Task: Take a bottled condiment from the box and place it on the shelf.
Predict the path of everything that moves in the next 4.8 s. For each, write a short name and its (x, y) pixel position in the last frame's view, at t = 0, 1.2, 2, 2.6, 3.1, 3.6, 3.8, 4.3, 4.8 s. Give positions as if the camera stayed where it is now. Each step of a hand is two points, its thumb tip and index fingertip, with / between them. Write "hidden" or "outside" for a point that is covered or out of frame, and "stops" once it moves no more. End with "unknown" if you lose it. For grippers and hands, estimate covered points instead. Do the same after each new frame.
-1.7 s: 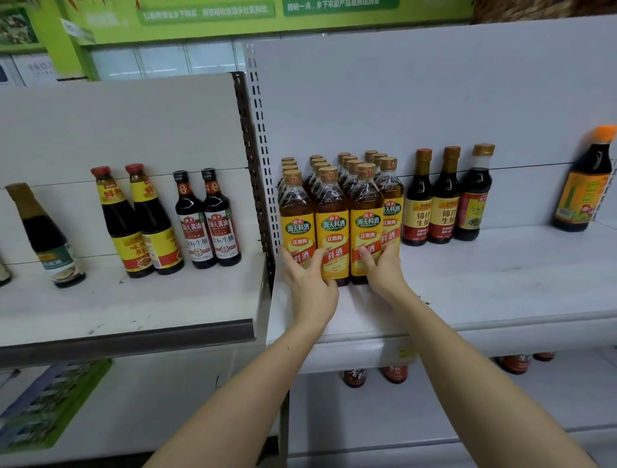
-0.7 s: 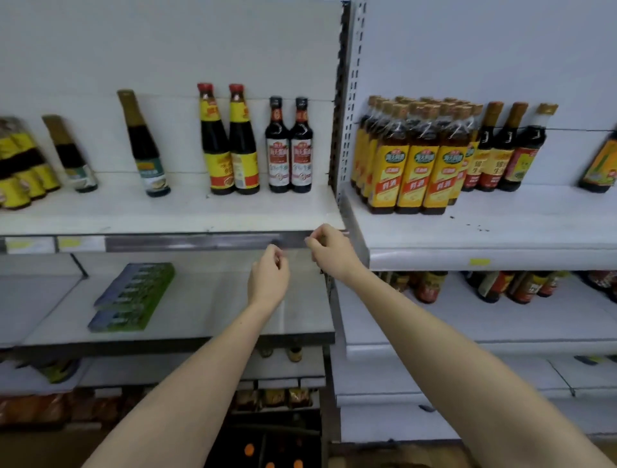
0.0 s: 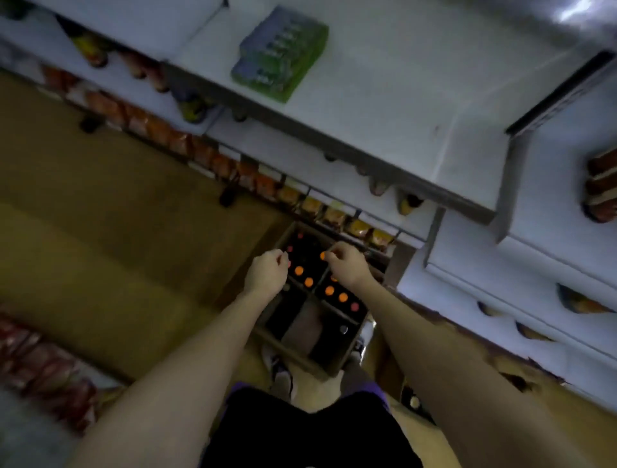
amber cooking wine bottle with yellow label: hidden (281, 287) (290, 299) (346, 226) (485, 53) hidden hidden outside outside
left hand: (283, 252)/(284, 261) (267, 305)/(260, 297) (273, 298)/(269, 292) (340, 245)/(339, 206) (506, 74)/(495, 4) unknown
right hand: (328, 252)/(327, 258) (282, 294)/(285, 282) (293, 308)/(290, 307) (353, 215)/(348, 211) (511, 118)/(506, 81) outside outside outside outside

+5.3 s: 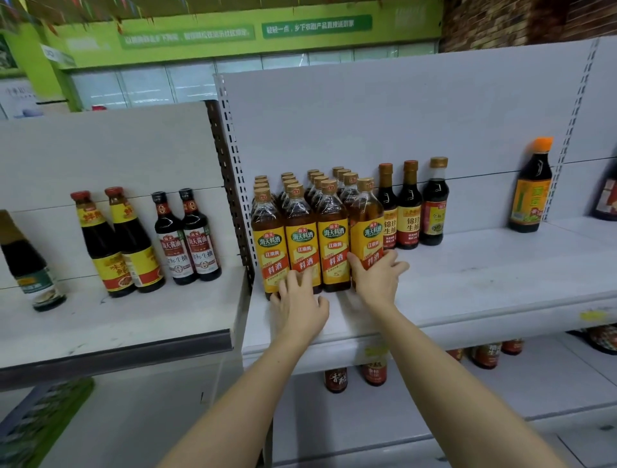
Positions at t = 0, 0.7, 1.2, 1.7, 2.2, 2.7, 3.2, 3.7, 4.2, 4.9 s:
left hand: (319, 294)/(310, 267) (310, 290)/(295, 263) (309, 289)/(297, 262) (307, 290)/(294, 269) (308, 292)/(295, 273) (275, 297)/(275, 284) (140, 365)/(141, 367) outside outside outside
right hand: (349, 254)/(380, 255) (356, 258)/(371, 258) (341, 264)/(369, 257) (339, 263)/(371, 262) (338, 264)/(372, 262) (318, 290)/(320, 288) (176, 342)/(178, 351) outside outside outside

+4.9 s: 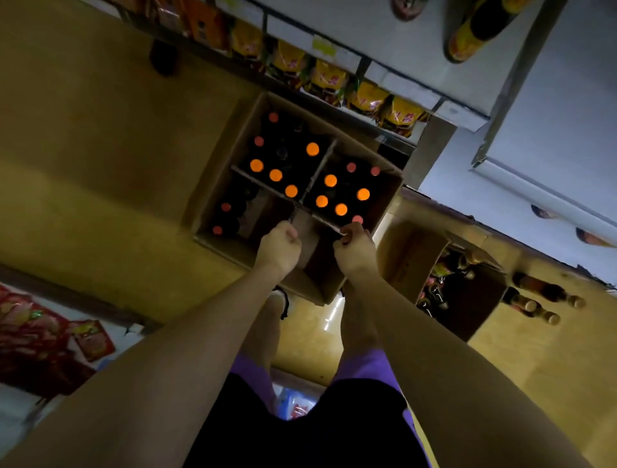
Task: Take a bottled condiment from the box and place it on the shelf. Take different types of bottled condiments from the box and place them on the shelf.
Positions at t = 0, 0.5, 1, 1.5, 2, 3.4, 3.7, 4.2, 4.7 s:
left hand: (293, 238)/(296, 238) (327, 225)/(330, 223) (329, 222)/(327, 221) (325, 226)/(328, 230) (339, 222)/(336, 209) unknown
right hand: (341, 241)/(343, 230) (359, 232)/(358, 221) (354, 225)/(356, 212) (349, 231)/(350, 226) (367, 230)/(365, 226) unknown

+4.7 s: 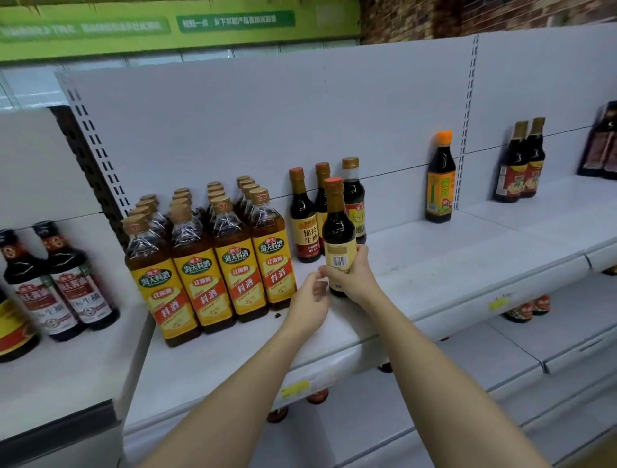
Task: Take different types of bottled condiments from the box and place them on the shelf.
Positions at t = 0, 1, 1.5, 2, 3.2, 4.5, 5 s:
dark soy sauce bottle with pale yellow label: (339, 239) (329, 243) (323, 233) (315, 225) stops
left hand: (325, 297)/(326, 277) (321, 294)/(324, 272) (322, 291)/(320, 274) (320, 293)/(321, 275) (321, 295)/(322, 276) (293, 310)/(297, 304) (160, 357)/(169, 355)
right hand: (322, 268)/(347, 249) (311, 285)/(339, 260) (311, 267)/(334, 249) (314, 256)/(329, 238) (315, 256)/(326, 237) (321, 282)/(322, 276) (192, 330)/(194, 337)

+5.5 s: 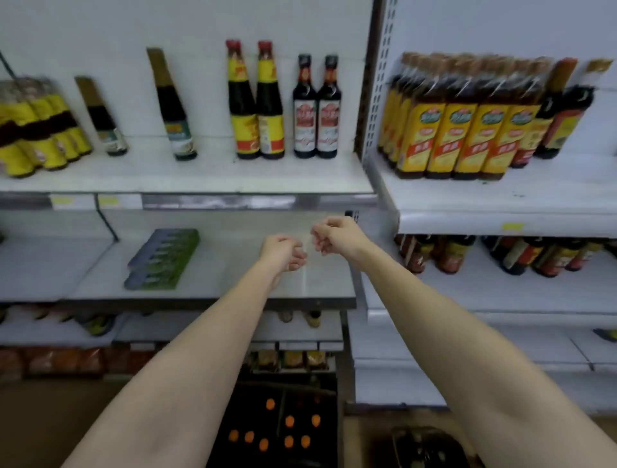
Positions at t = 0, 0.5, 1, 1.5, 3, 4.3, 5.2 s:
dark soy sauce bottle with red label and gold neck: hidden hidden hidden hidden outside (251, 269) (607, 223)
left hand: (297, 245)/(299, 246) (219, 378)/(226, 381) (202, 459)/(208, 459) outside outside (236, 267)/(264, 285) (598, 214)/(604, 239)
right hand: (318, 229)/(316, 236) (248, 350)/(249, 357) (237, 432)/(239, 435) outside outside (234, 255)/(240, 259) outside/(606, 180)

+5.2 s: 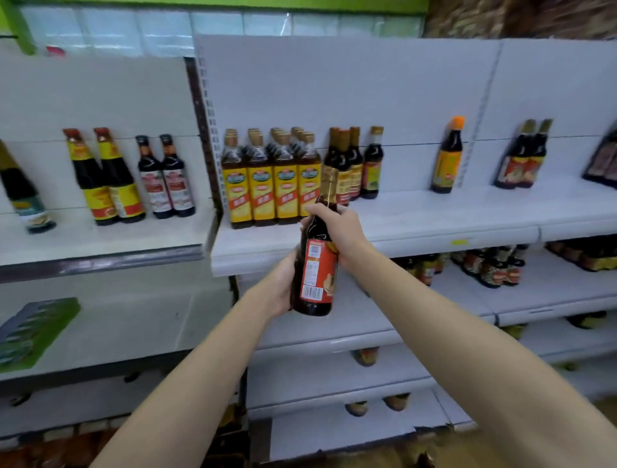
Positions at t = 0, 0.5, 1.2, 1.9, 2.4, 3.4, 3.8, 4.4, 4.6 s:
dark soy sauce bottle with red label and gold neck: (318, 249) (412, 223) (591, 206) outside (613, 167) (583, 157) (568, 154) (552, 153) (553, 153)
left hand: (311, 243)/(329, 261) (401, 222)/(418, 237) (582, 192)/(587, 214) outside (596, 158)/(610, 168) (563, 168)/(566, 178) (543, 171)/(542, 179) (538, 174)/(539, 178) (539, 174)/(536, 177)
right hand: (305, 211)/(309, 218) (410, 167)/(405, 185) (608, 156)/(594, 170) outside outside (580, 136)/(577, 142) (567, 132)/(565, 138) (555, 131)/(552, 138) (554, 131)/(552, 137)

